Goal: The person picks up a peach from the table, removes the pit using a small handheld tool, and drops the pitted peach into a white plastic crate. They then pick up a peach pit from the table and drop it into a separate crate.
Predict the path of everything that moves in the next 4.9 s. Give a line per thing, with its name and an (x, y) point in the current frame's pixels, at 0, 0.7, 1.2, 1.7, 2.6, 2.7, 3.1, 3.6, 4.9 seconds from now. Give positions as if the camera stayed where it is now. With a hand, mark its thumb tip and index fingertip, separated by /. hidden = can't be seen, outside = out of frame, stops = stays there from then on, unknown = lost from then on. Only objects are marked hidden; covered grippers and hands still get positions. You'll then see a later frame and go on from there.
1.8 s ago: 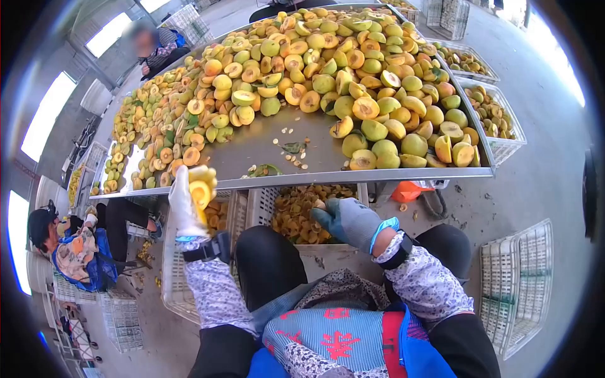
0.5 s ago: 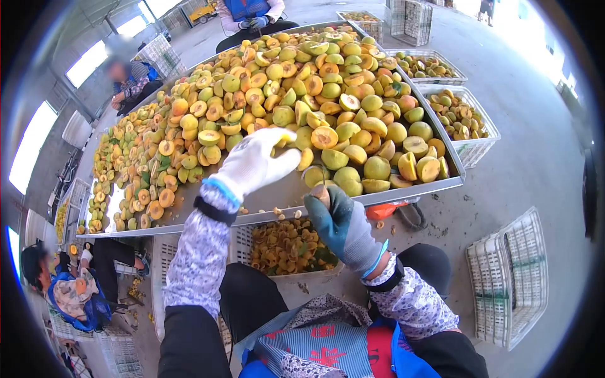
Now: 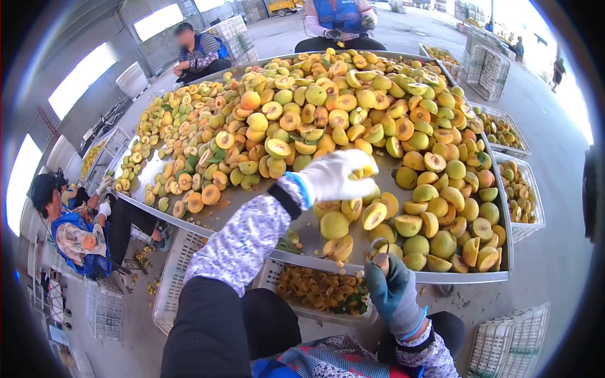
small metal pitting tool: (380, 257) (377, 231) (380, 236) (329, 272) (317, 258) (313, 257) (309, 266) (312, 268) (297, 291)
yellow peach half: hidden hidden hidden (280, 210) (301, 248) (302, 250) (302, 262) (309, 264) (304, 285)
left hand: (369, 184)/(369, 173) (321, 133)/(309, 123) (295, 153)/(295, 138) (285, 215)/(282, 196) (265, 223)/(306, 211) (272, 225)/(312, 218) (281, 232)/(317, 237) (289, 241)/(322, 237) (289, 248)/(315, 264)
right hand: (366, 269)/(371, 271) (364, 244)/(361, 253) (368, 247)/(360, 260) (320, 280)/(327, 282) (313, 274)/(320, 274) (311, 274)/(317, 272) (306, 279)/(311, 276) (306, 277)/(296, 288) (302, 298)/(303, 329)

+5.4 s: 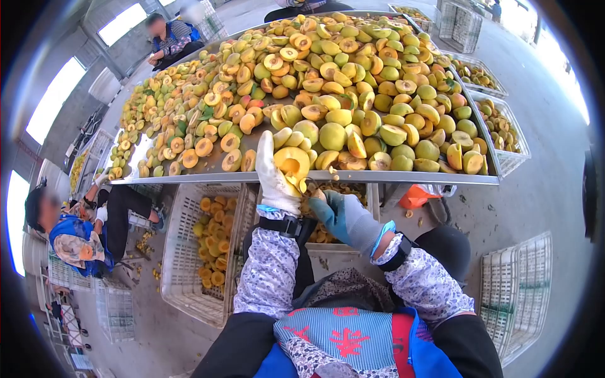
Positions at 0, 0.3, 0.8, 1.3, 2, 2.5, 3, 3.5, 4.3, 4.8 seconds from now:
small metal pitting tool: (314, 190) (323, 196) (316, 183) (308, 167) (300, 169) (307, 172) (296, 184) (314, 182) (363, 177) (324, 171)
yellow peach half: (291, 164) (216, 183) hidden hidden hidden hidden hidden hidden hidden hidden
yellow peach half: (232, 160) (233, 158) (234, 156) (281, 141) (296, 159) (304, 163) (303, 172) (218, 180) hidden hidden
yellow-green peach half: (249, 161) (249, 161) (249, 161) (249, 161) (249, 161) (249, 161) (249, 161) (249, 161) (259, 149) (285, 145)
left hand: (265, 133)/(283, 134) (187, 166)/(202, 154) (240, 154)/(223, 158) (272, 127)/(277, 123) (264, 141)/(292, 131) (278, 139)/(305, 131) (291, 138)/(320, 156) (181, 159)/(202, 144) (263, 157)/(256, 142) (288, 124)/(293, 135)
right hand: (312, 201)/(316, 204) (320, 203)/(329, 206) (306, 220)/(317, 215) (303, 175)/(306, 181) (297, 179)/(298, 183) (307, 182)/(303, 206) (304, 187)/(315, 223) (319, 207)/(333, 210) (339, 177)/(329, 197) (304, 184)/(313, 174)

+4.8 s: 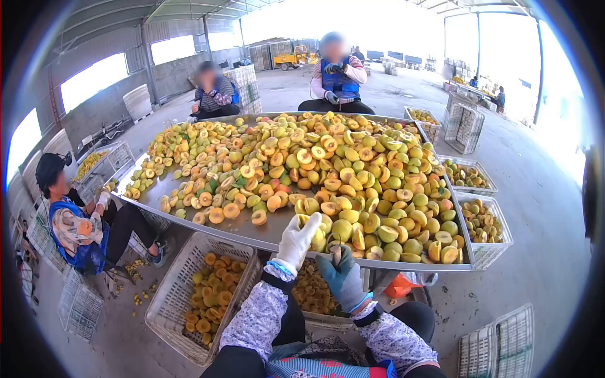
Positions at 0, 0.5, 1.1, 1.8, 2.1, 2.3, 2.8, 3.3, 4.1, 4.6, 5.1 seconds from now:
small metal pitting tool: (336, 252) (348, 241) (331, 242) (319, 246) (323, 249) (320, 253) (322, 252) (323, 256) (322, 253) (323, 260) (321, 260)
yellow-green peach half: (312, 230) (325, 235) (314, 232) (314, 242) (320, 244) (318, 248) (320, 247) (323, 249) (322, 246) (326, 251) (324, 252)
left hand: (317, 215)/(317, 223) (330, 228)/(334, 220) (301, 220)/(317, 213) (302, 225)/(315, 223) (308, 228)/(319, 223) (311, 227)/(325, 222) (313, 223)/(328, 223) (318, 226)/(334, 227) (308, 224)/(332, 229) (319, 221)/(339, 234) (314, 223)/(338, 237)
right hand: (320, 259)/(327, 254) (336, 241)/(335, 244) (326, 251)/(330, 254) (318, 253)/(311, 265) (319, 258)/(314, 276) (319, 259)/(314, 270) (321, 258)/(316, 284) (322, 260)/(317, 282) (324, 258)/(323, 281) (323, 259)/(320, 286) (324, 259)/(319, 287)

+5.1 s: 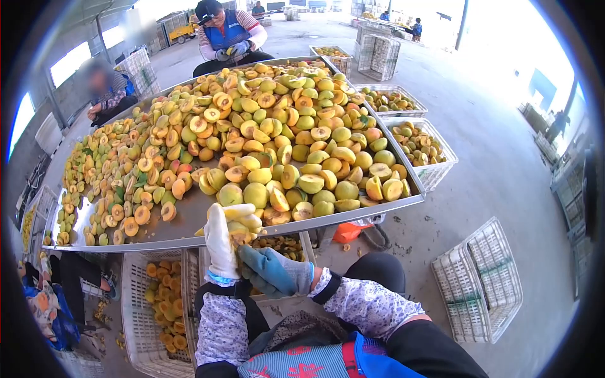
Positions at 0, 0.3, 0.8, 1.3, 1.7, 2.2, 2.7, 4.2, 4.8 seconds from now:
small metal pitting tool: (238, 246) (245, 246) (241, 250) (235, 247) (235, 249) (259, 260) hidden (225, 238) (230, 246)
yellow-green peach half: (237, 234) (241, 235) (240, 241) (233, 239) (238, 238) (172, 240) hidden hidden hidden
yellow peach half: hidden hidden hidden hidden hidden (214, 215) (214, 213) (221, 232) (226, 230)
left hand: (212, 205)/(248, 210) (217, 203)/(249, 210) (218, 209)/(254, 221) (203, 212)/(240, 215) (208, 213)/(237, 211) (143, 229)/(154, 209) (217, 216)/(206, 194) (203, 207)/(222, 198) (207, 204)/(226, 196)
right hand: (240, 244)/(249, 277) (240, 247)/(249, 275) (245, 253)/(256, 285) (242, 252)/(251, 285) (242, 253)/(249, 286) (258, 270)/(270, 270) (254, 263)/(266, 265) (226, 243)/(235, 273) (237, 254)/(248, 282)

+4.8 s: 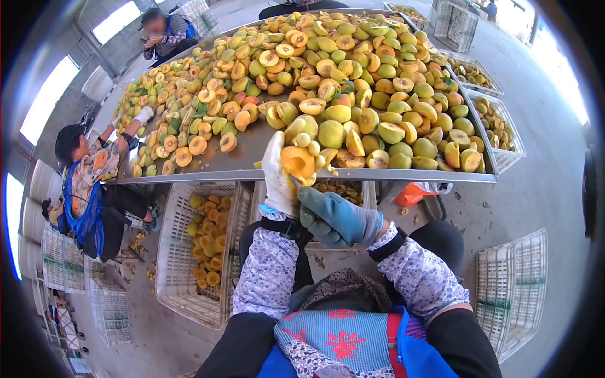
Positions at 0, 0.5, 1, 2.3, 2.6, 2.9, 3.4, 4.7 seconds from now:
small metal pitting tool: (297, 182) (314, 199) (327, 163) (299, 178) (306, 179) (302, 182) (300, 183) (309, 207)
yellow peach half: (259, 164) (259, 164) (287, 145) (295, 168) (300, 168) (297, 171) (300, 175) (249, 165)
left hand: (277, 134)/(299, 127) (239, 152)/(227, 147) (297, 157)/(288, 123) (266, 142)/(292, 144) (272, 148)/(296, 146) (269, 147)/(297, 150) (279, 142)/(308, 157) (221, 142)/(242, 139)
right hand: (303, 192)/(308, 225) (312, 208)/(323, 207) (313, 168)/(310, 175) (294, 191)/(295, 195) (302, 189)/(297, 191) (298, 194)/(294, 199) (302, 189)/(302, 220) (306, 217)/(318, 227)

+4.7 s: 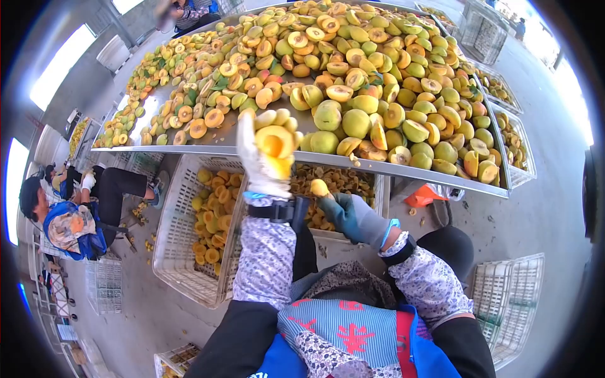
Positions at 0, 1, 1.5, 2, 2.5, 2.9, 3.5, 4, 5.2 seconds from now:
small metal pitting tool: (326, 195) (340, 144) (325, 163) (332, 163) (327, 172) (318, 177) (309, 200) hidden (309, 141)
yellow-green peach half: (323, 143) (325, 137) (318, 153) (324, 154) (324, 162) (320, 165) (284, 158) hidden hidden
left hand: (244, 116)/(267, 115) (313, 107)/(347, 114) (309, 120)/(339, 134) (306, 128)/(333, 119) (311, 138)/(325, 118) (311, 135)/(327, 123) (253, 135)/(268, 122) (237, 256)/(231, 256) (201, 224)/(197, 216)
right hand: (322, 204)/(332, 216) (336, 159)/(337, 163) (324, 175)/(325, 182) (330, 174)/(322, 181) (321, 182)/(315, 194) (322, 182)/(325, 221) (310, 206)/(320, 231) (318, 206)/(329, 206) (299, 150)/(299, 140)

